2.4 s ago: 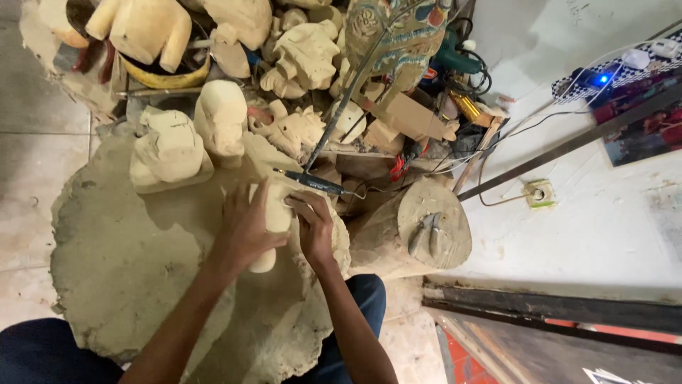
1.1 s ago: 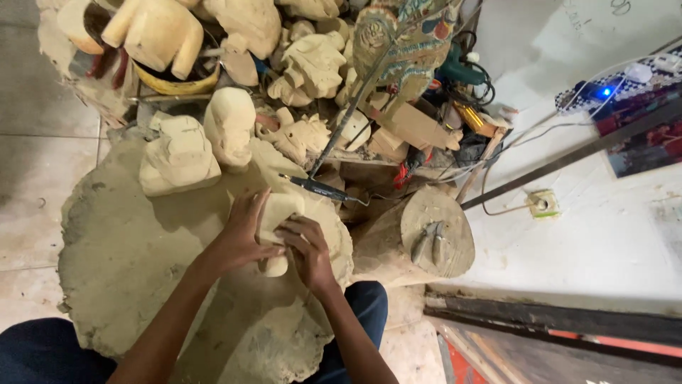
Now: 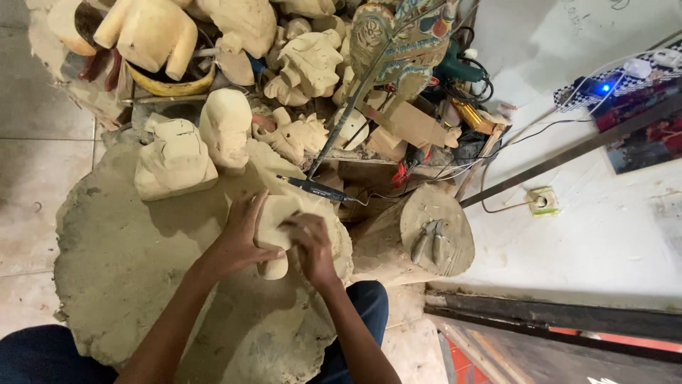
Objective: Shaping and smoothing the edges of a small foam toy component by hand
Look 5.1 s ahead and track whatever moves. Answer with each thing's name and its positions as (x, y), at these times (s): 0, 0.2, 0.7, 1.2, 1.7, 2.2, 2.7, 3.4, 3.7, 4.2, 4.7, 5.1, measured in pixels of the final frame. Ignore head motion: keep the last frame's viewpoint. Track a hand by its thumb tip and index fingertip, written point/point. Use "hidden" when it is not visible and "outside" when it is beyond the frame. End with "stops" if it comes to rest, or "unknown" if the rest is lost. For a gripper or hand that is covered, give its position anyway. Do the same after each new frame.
small folded piece of sandpaper: (288, 225) (284, 226) (286, 229) (284, 225) (274, 213) (291, 212) (290, 216) (289, 222) (288, 224) (286, 224) (284, 224) (289, 230)
left hand: (285, 257)/(268, 191) (284, 259)/(268, 188) (284, 256)/(268, 188) (284, 257)/(265, 189) (284, 256)/(267, 190) (262, 253)/(250, 200) (268, 261)/(265, 199) (281, 257)/(279, 202) (287, 255)/(282, 202) (291, 250)/(288, 201) (281, 256)/(282, 203) (287, 251)/(283, 199)
right hand: (287, 229)/(280, 234) (279, 240)/(273, 238) (284, 242)/(277, 237) (281, 236)/(272, 232) (275, 224)/(264, 218) (298, 219)/(290, 210) (296, 231)/(285, 224) (291, 230)/(283, 232) (294, 226)/(286, 223) (297, 233)/(288, 231) (287, 228)/(282, 222) (292, 230)/(284, 227)

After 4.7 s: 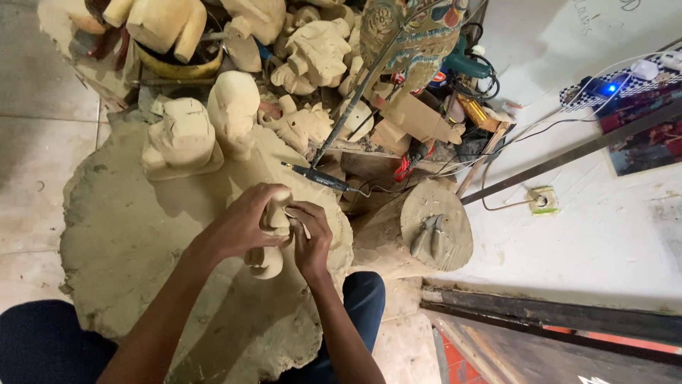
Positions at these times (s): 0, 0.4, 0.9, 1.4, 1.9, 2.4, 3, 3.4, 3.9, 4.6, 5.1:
right hand: (292, 215)/(287, 209) (297, 218)/(289, 215) (291, 227)/(283, 224) (292, 214)/(291, 208) (295, 214)/(289, 210) (296, 214)/(288, 211) (297, 215)/(290, 212) (300, 216)/(292, 212) (298, 216)/(287, 212) (300, 212)/(293, 211) (300, 213)/(292, 210)

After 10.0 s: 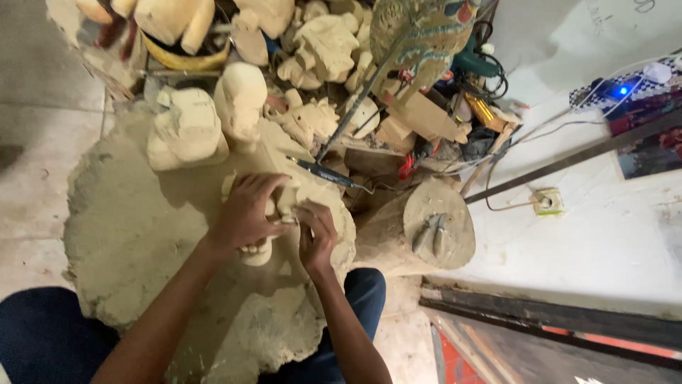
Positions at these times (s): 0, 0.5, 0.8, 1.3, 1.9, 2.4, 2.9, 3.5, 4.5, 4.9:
small cream carved foam figure: (271, 212) (269, 216) (270, 215) (270, 215) (270, 214) (259, 214) (251, 217) stops
small folded piece of sandpaper: (298, 209) (298, 209) (298, 199) (299, 195) (306, 200) (288, 205) (287, 207) (284, 209) (289, 211) (291, 212)
left hand: (293, 229)/(290, 175) (289, 230)/(288, 178) (287, 230)/(289, 179) (287, 231)/(290, 180) (288, 229)/(291, 179) (281, 232)/(282, 185) stops
right hand: (301, 211)/(294, 211) (301, 210)/(294, 213) (301, 201)/(295, 201) (304, 197)/(299, 196) (312, 199)/(305, 194) (291, 209)/(285, 204) (288, 210)/(280, 207) (285, 215)/(279, 213) (282, 221)/(285, 217) (290, 210)/(286, 209)

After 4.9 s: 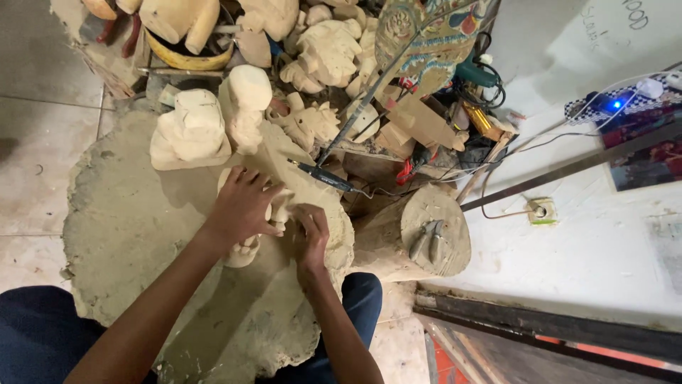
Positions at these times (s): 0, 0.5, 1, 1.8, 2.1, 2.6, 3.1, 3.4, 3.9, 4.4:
small cream carved foam figure: (254, 215) (254, 216) (270, 217) stops
left hand: (281, 237)/(282, 189) (281, 236)/(279, 186) (288, 233)/(288, 182) (284, 234)/(288, 182) (285, 235)/(289, 185) (283, 235)/(286, 186) (289, 230)/(291, 181) stops

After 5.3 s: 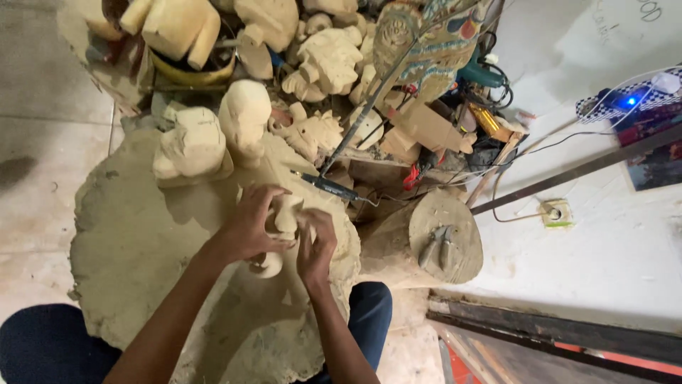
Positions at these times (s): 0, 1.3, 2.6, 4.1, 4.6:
small cream carved foam figure: (275, 229) (274, 229) (257, 232) (259, 228) (264, 227)
small folded piece of sandpaper: hidden (290, 225) (304, 225) (295, 223) (300, 225)
right hand: (303, 216)/(298, 213) (299, 224)/(287, 223) (309, 226)/(302, 222) (295, 229)/(288, 225) (300, 229)/(292, 223)

